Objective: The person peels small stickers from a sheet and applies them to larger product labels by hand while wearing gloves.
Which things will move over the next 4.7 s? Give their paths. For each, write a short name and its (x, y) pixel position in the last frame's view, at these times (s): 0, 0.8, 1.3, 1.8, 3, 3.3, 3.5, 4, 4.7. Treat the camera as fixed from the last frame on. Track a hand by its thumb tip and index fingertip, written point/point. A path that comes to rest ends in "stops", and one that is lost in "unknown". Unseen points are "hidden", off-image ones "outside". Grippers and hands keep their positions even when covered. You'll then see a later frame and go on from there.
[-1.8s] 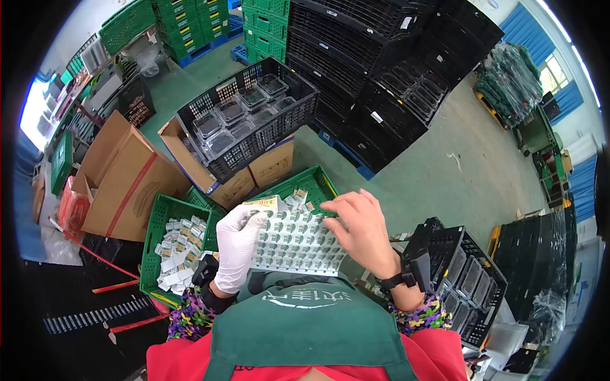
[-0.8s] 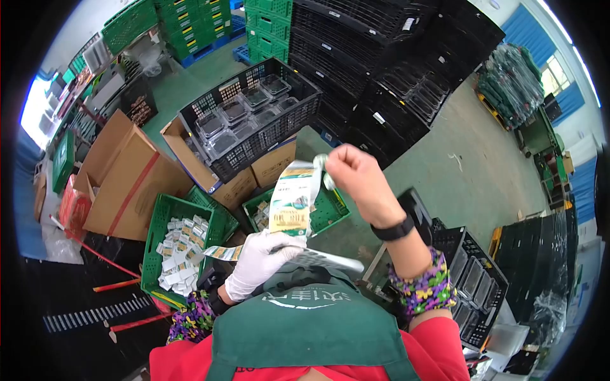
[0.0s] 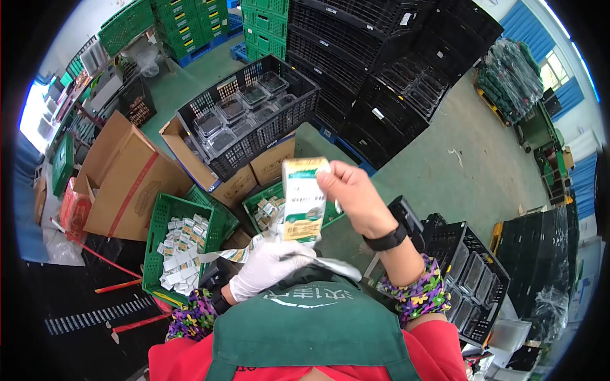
sheet of small round stickers: (326, 265) (321, 249) (316, 247) (318, 244) (302, 243) (328, 265) (326, 263) (323, 250) (328, 264)
strip of green and gold product labels: (304, 202) (286, 220) (286, 218) (287, 216) (275, 209) (300, 199) (302, 198) (293, 221) (303, 213)
left hand: (308, 263)/(312, 256) (306, 253)/(306, 245) (298, 247)/(298, 239) (303, 253)/(303, 243) (286, 222)/(291, 215) (307, 255)/(310, 248) (301, 255)/(306, 247) (308, 256)/(311, 245) (311, 259)/(316, 252)
right hand: (315, 172)/(311, 182) (299, 220)/(305, 224) (314, 209)/(314, 186) (301, 214)/(295, 214) (312, 215)/(316, 208) (313, 155)/(313, 160) (320, 143)/(318, 150) (322, 188)/(323, 193) (297, 181)/(301, 183)

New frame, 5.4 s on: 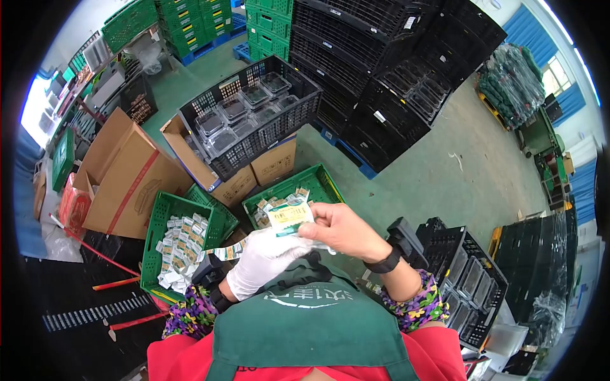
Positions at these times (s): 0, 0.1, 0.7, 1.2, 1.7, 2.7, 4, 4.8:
sheet of small round stickers: (320, 248) (327, 251) (331, 268) (328, 270) (312, 246) (305, 247) (328, 266) (309, 258)
strip of green and gold product labels: (291, 218) (294, 214) (287, 211) (307, 197) (286, 217) (281, 213) (300, 211) (281, 213)
left hand: (307, 251)/(308, 239) (310, 260)/(312, 249) (298, 266)/(306, 254) (311, 265)/(314, 257) (307, 247)/(307, 234) (296, 244)/(296, 235) (304, 255)/(309, 247) (295, 247)/(300, 237)
right hand: (300, 223)/(304, 221) (299, 215)/(296, 218) (309, 240)/(308, 236) (319, 155)/(308, 161) (304, 213)/(305, 200) (304, 219)/(301, 207) (314, 178)/(316, 183) (299, 224)/(312, 215)

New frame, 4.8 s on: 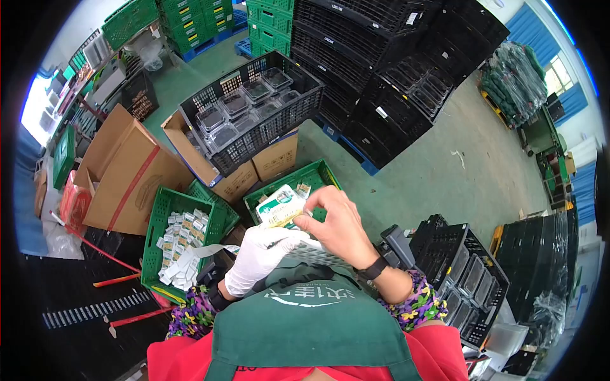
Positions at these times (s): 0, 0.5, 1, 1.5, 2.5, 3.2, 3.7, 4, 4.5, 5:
sheet of small round stickers: (310, 253) (297, 228) (308, 223) (306, 235) (324, 253) (321, 254) (331, 264) (323, 233) (318, 235) (318, 244)
strip of green and gold product labels: (281, 208) (251, 194) (254, 187) (262, 196) (292, 210) (292, 192) (304, 201) (281, 206) (285, 216) (281, 200)
left hand: (295, 243)/(300, 232) (251, 204)/(260, 201) (257, 198)/(262, 190) (262, 205)/(266, 200) (296, 234)/(302, 227) (298, 243)/(302, 234) (308, 255)/(312, 248) (298, 242)/(300, 230) stops
right hand: (300, 219)/(312, 210) (350, 207)/(356, 189) (349, 216)/(355, 198) (351, 202)/(354, 211) (310, 188)/(306, 189) (321, 139)/(321, 142) (310, 152)/(309, 158) (308, 189)/(315, 195) (296, 207)/(305, 212) (316, 187)/(316, 173)

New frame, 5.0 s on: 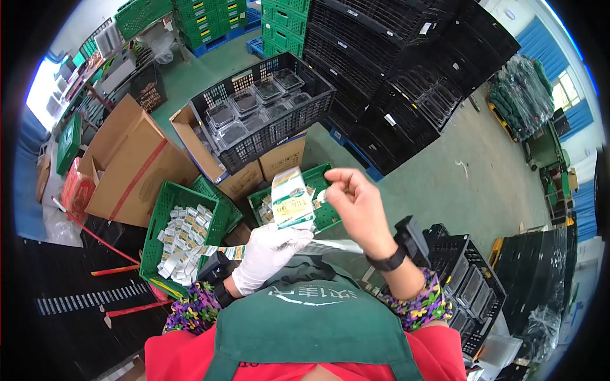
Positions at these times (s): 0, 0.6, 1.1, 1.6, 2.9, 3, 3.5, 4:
sheet of small round stickers: (326, 247) (332, 250) (310, 242) (319, 251) (324, 246) (326, 258) (319, 254) (320, 257)
strip of green and gold product labels: (292, 202) (297, 210) (292, 206) (298, 213) (301, 209) (303, 205) (284, 212) (289, 205)
left hand: (307, 243)/(309, 234) (314, 251)/(317, 242) (300, 235)/(303, 227) (303, 241)/(307, 232) (300, 230)/(302, 222) (304, 243)/(308, 234) (296, 241)/(299, 233) (302, 245)/(304, 234)
right hand: (328, 191)/(328, 177) (305, 207)/(311, 210) (319, 213)/(317, 199) (330, 203)/(333, 189) (318, 200)/(318, 201) (309, 187)/(309, 189) (317, 199)/(319, 204) (300, 218)/(316, 213)

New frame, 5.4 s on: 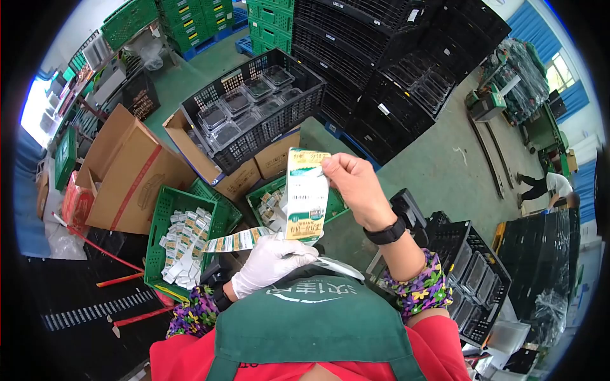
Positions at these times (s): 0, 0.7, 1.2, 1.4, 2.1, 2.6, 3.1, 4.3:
sheet of small round stickers: (332, 267) (314, 252) (296, 231) (303, 236) (309, 250) (330, 265) (319, 246) (337, 265)
strip of green and gold product labels: (307, 195) (282, 205) (269, 201) (271, 200) (280, 209) (314, 193) (289, 204) (301, 205)
left hand: (310, 259)/(312, 252) (299, 242)/(300, 232) (279, 220)/(282, 213) (279, 214)/(282, 206) (283, 223)/(289, 218) (304, 253)/(306, 248) (303, 240)/(304, 230) (310, 256)/(312, 243)
right hand: (323, 162)/(318, 172) (310, 203)/(316, 184) (317, 224)/(323, 210) (324, 222)/(333, 218) (317, 206)/(322, 203) (340, 137)/(338, 143) (305, 213)/(319, 213) (315, 204)/(317, 208)

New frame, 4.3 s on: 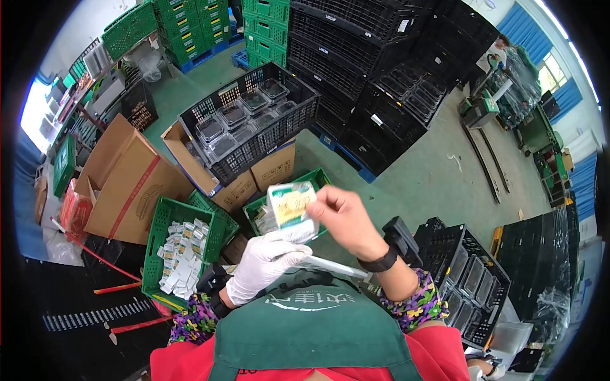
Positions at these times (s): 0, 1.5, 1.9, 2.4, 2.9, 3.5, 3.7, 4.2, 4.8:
sheet of small round stickers: (330, 267) (303, 251) (310, 252) (323, 256) (307, 247) (294, 226) (302, 228) (311, 233) (319, 230)
strip of green and gold product labels: (294, 210) (277, 213) (277, 210) (290, 206) (278, 209) (246, 194) (258, 191) (271, 195) (274, 192)
left hand: (303, 258)/(305, 246) (285, 228)/(287, 223) (285, 228)/(289, 224) (295, 249)/(298, 243) (298, 240)/(298, 231) (243, 202)/(252, 202) (252, 197)/(256, 193) (257, 200)/(265, 201) (273, 195)/(275, 198)
right hand: (307, 208)/(309, 212) (312, 228)/(318, 223) (323, 198)/(325, 203) (323, 167)/(322, 170) (304, 207)/(318, 195) (351, 214)/(356, 195) (342, 223)/(350, 201) (352, 205)/(355, 212) (374, 214)/(376, 203)

